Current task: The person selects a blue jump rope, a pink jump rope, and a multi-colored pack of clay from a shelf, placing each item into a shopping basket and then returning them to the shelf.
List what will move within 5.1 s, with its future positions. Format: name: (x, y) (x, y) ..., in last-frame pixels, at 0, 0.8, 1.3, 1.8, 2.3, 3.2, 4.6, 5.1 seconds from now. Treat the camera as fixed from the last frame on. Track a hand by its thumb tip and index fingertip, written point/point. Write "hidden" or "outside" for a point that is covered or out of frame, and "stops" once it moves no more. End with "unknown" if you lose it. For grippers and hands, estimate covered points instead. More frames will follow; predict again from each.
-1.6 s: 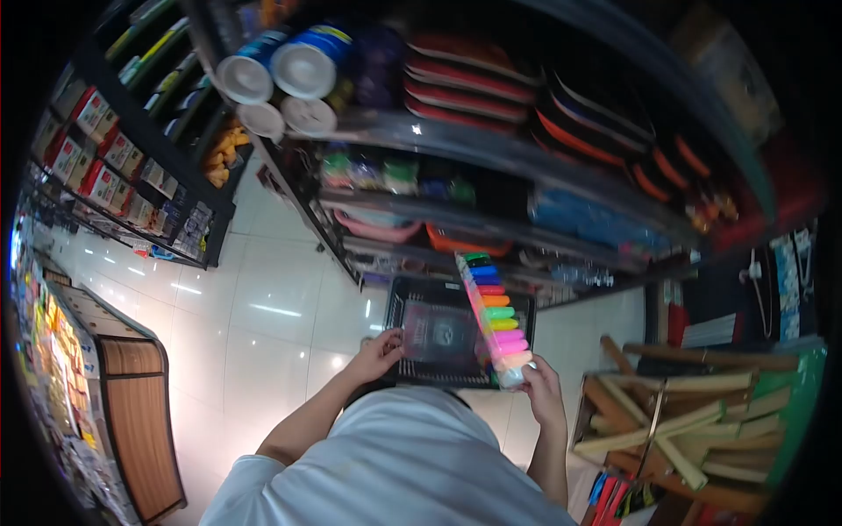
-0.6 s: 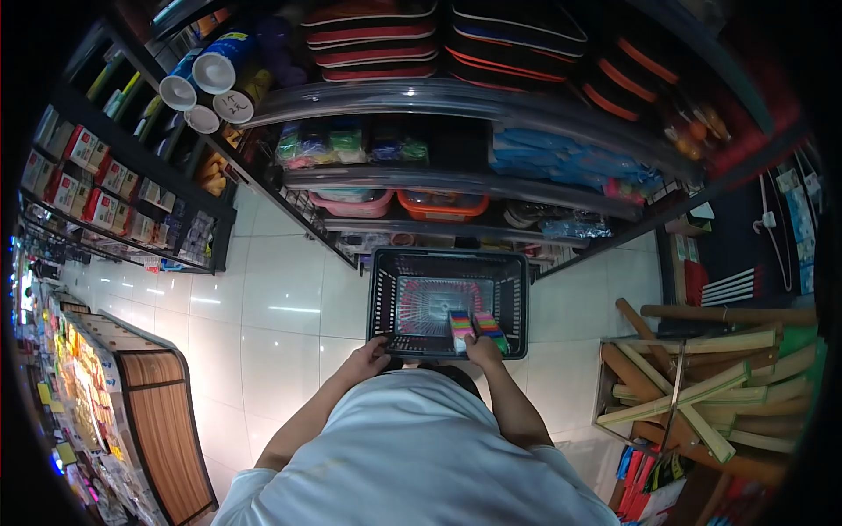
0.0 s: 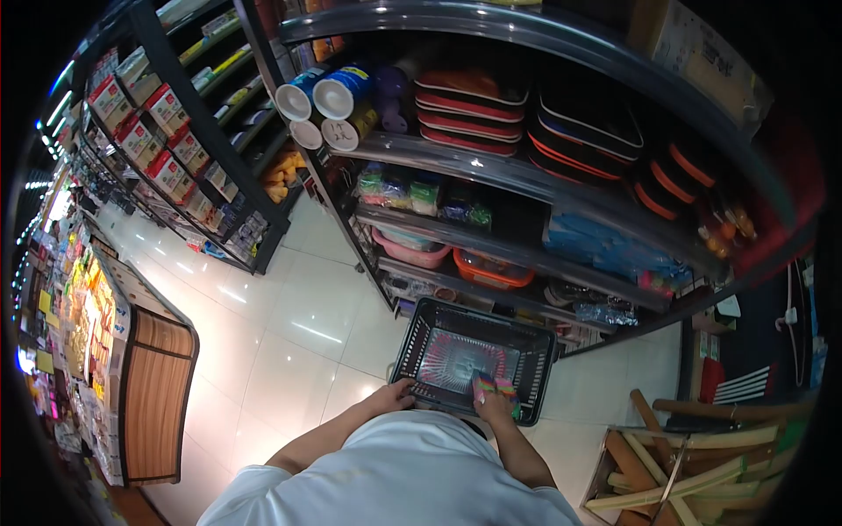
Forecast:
two-row multicolored clay pack: (466, 210) (466, 210) (465, 215) (465, 221) (473, 314) (507, 369) (504, 390) (504, 390)
narrow multicolored clay pack: (424, 193) (424, 193) (424, 193) (424, 193) (424, 193) (424, 193) (419, 197) (435, 205)
left hand: (414, 401)/(412, 382) (416, 397)/(419, 381) (401, 375)/(402, 359) (412, 342)/(417, 328) (456, 331)/(464, 316) (453, 372)/(454, 368) (372, 184)/(364, 182) (371, 187)/(370, 186)
right hand: (474, 403)/(487, 394) (476, 275)/(487, 263) (459, 197)/(484, 182) (476, 207)/(502, 196) (485, 359)/(510, 320) (501, 384)/(520, 365) (429, 185)/(440, 199) (462, 206)/(456, 209)

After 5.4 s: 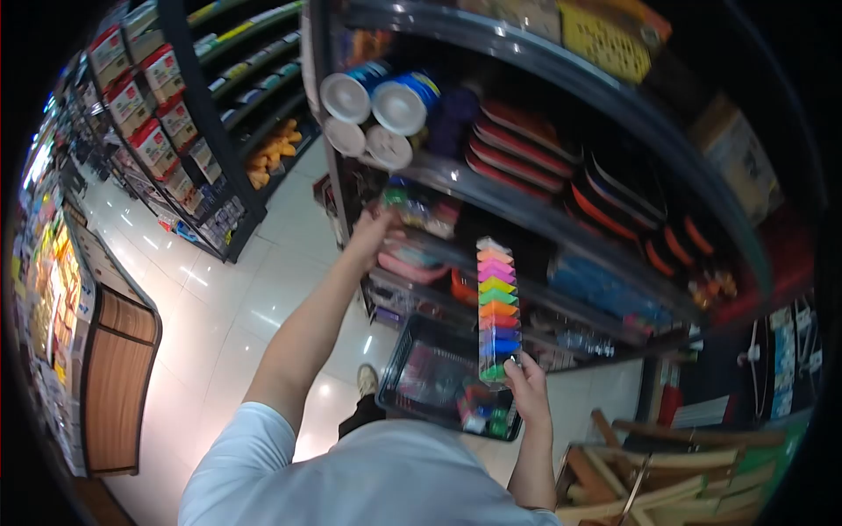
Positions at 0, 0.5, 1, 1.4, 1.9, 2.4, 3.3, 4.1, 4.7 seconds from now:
narrow multicolored clay pack: (497, 310) (455, 397) (444, 406) (441, 403) stops
two-row multicolored clay pack: (407, 201) (407, 201) (407, 201) (407, 201) (405, 204) (410, 209) (440, 383) (417, 392) (419, 389)
left hand: (395, 210)/(388, 205) (405, 288)/(388, 268) (400, 399)/(391, 384) (391, 330)/(382, 317) (392, 200)/(381, 199) (401, 204)/(391, 199) (426, 404)/(421, 382) (404, 400)/(400, 386) (403, 409)/(415, 390)
right hand: (507, 364)/(502, 352) (459, 408)/(461, 415) (448, 407)/(452, 416) (456, 403)/(466, 397) (455, 246)/(454, 242) (435, 203)/(434, 215) (457, 401)/(454, 419) (432, 401)/(437, 402) (432, 412)/(444, 402)

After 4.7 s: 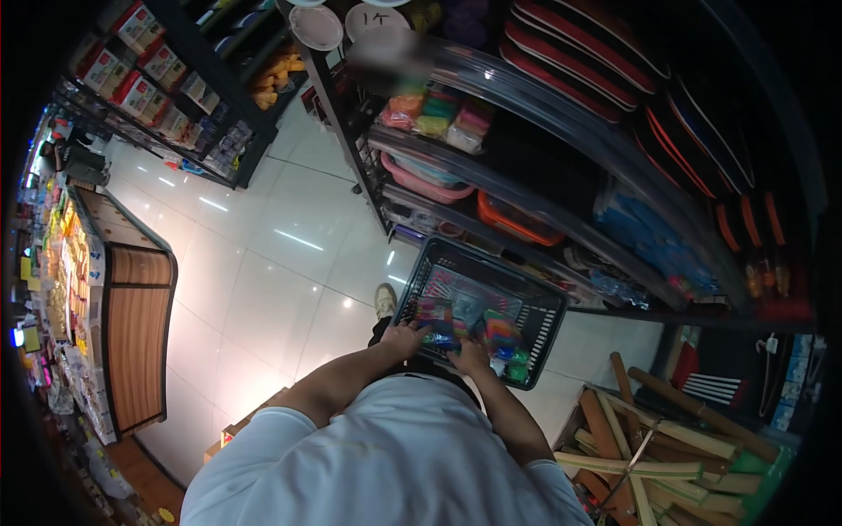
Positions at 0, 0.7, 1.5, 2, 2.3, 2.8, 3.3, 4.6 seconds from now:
wide clay pack with blue label: (437, 114) (437, 114) (432, 112) (448, 124) (462, 176) (479, 320) (462, 333) (450, 319)
left hand: (416, 348)/(430, 327) (412, 351)/(430, 332) (415, 120)/(392, 90) (419, 115)/(409, 93) (411, 216)/(394, 190) (413, 374)/(405, 333) (430, 332)/(430, 324) (435, 315)/(427, 304)
right hand: (448, 353)/(462, 340) (457, 341)/(467, 330) (464, 129)/(475, 128) (482, 123)/(483, 122) (506, 217)/(502, 207) (498, 375)/(493, 355) (479, 341)/(473, 349) (471, 319)/(467, 328)

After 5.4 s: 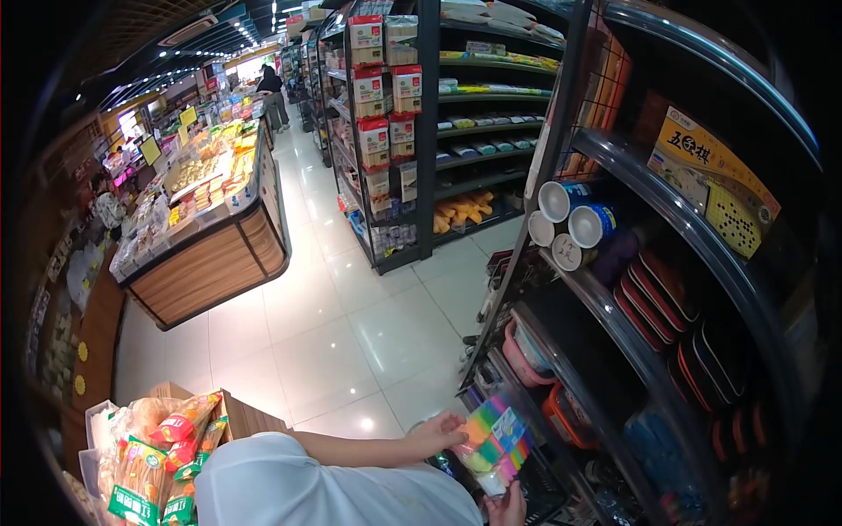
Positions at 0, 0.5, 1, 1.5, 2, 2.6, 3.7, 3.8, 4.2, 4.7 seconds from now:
two-row multicolored clay pack: (450, 458) (450, 458) (450, 458) (450, 458) (450, 458) (450, 458) (456, 464) (455, 464) (453, 463) (474, 457)
wide clay pack with blue label: (492, 443) (498, 402) (547, 360) (565, 330) (562, 315) (554, 312) stops
left hand: (468, 436)/(466, 425) (430, 415)/(437, 392) (504, 352)/(509, 341) (537, 323)/(538, 305) (535, 315)/(535, 291) (513, 345)/(517, 320) (438, 468)/(455, 456) (436, 467)/(453, 456) (440, 461)/(449, 456) (467, 447)/(476, 444)
right hand: (495, 496)/(511, 478) (511, 445)/(510, 431) (570, 382)/(562, 379) (590, 338)/(592, 346) (577, 318)/(591, 321) (581, 366)/(579, 365) (463, 483)/(463, 499) (462, 482)/(468, 493) (470, 487)/(475, 490) (497, 460)/(474, 465)

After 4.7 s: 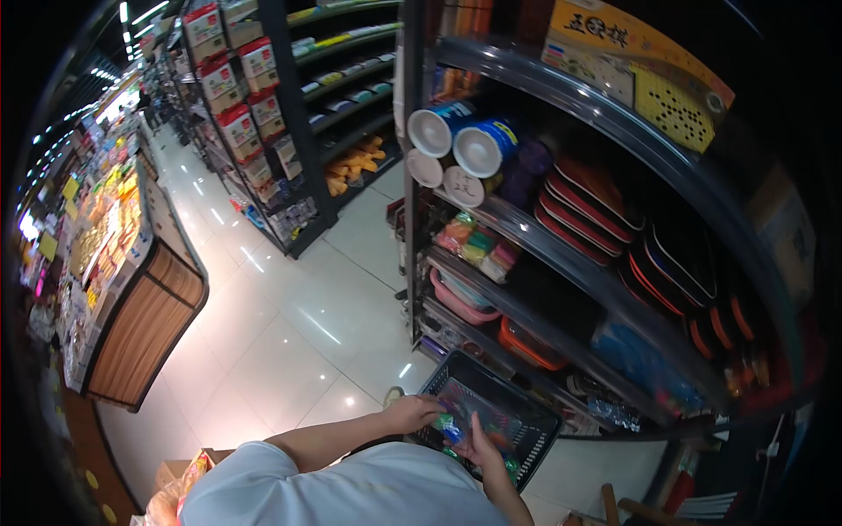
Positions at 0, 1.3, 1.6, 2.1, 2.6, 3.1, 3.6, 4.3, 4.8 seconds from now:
narrow multicolored clay pack: (457, 439) (457, 439) (457, 439) (457, 439) (457, 439) (457, 439) (456, 443) (480, 403) (513, 357)
two-row multicolored clay pack: (450, 421) (474, 280) (473, 250) (471, 234) (464, 236) stops
left hand: (438, 418)/(445, 411) (432, 326)/(425, 290) (446, 279)/(444, 245) (452, 268)/(455, 236) (453, 286)/(453, 255) (411, 420)/(413, 396) (425, 429)/(429, 407) (475, 430)/(470, 402) (471, 408)/(477, 369)
right hand: (475, 414)/(455, 424) (497, 279)/(515, 265) (504, 233)/(514, 226) (493, 223)/(498, 220) (507, 254)/(507, 251) (479, 432)/(483, 436) (455, 444)/(460, 450) (478, 435)/(477, 424) (504, 393)/(503, 384)

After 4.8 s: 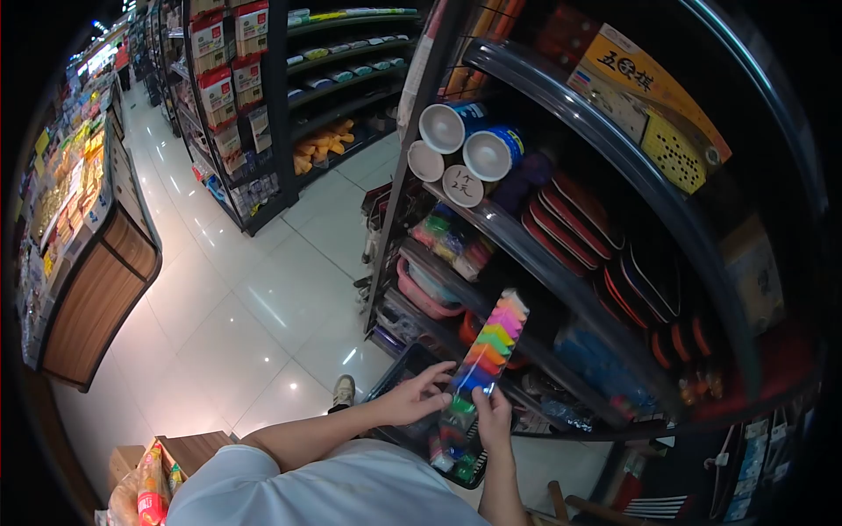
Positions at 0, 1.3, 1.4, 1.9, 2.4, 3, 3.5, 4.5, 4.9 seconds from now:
two-row multicolored clay pack: (459, 450) (459, 450) (459, 450) (459, 450) (456, 448) (459, 435) (483, 417) (500, 297) (497, 292)
narrow multicolored clay pack: (487, 355) (473, 259) stops
left hand: (446, 402)/(451, 364) (390, 391)/(394, 366) (389, 399)/(392, 375) (405, 425)/(410, 404) (412, 442)/(417, 420) (403, 437)/(403, 416) (453, 427)/(457, 403) (400, 385)/(403, 362) (398, 394)/(401, 370)
right hand: (477, 389)/(475, 381) (495, 246)/(506, 243) (501, 257)/(509, 252) (496, 428)/(494, 426) (469, 449)/(477, 457) (474, 431)/(474, 435) (519, 456)/(524, 437) (513, 295)/(532, 294) (512, 293)/(526, 291)

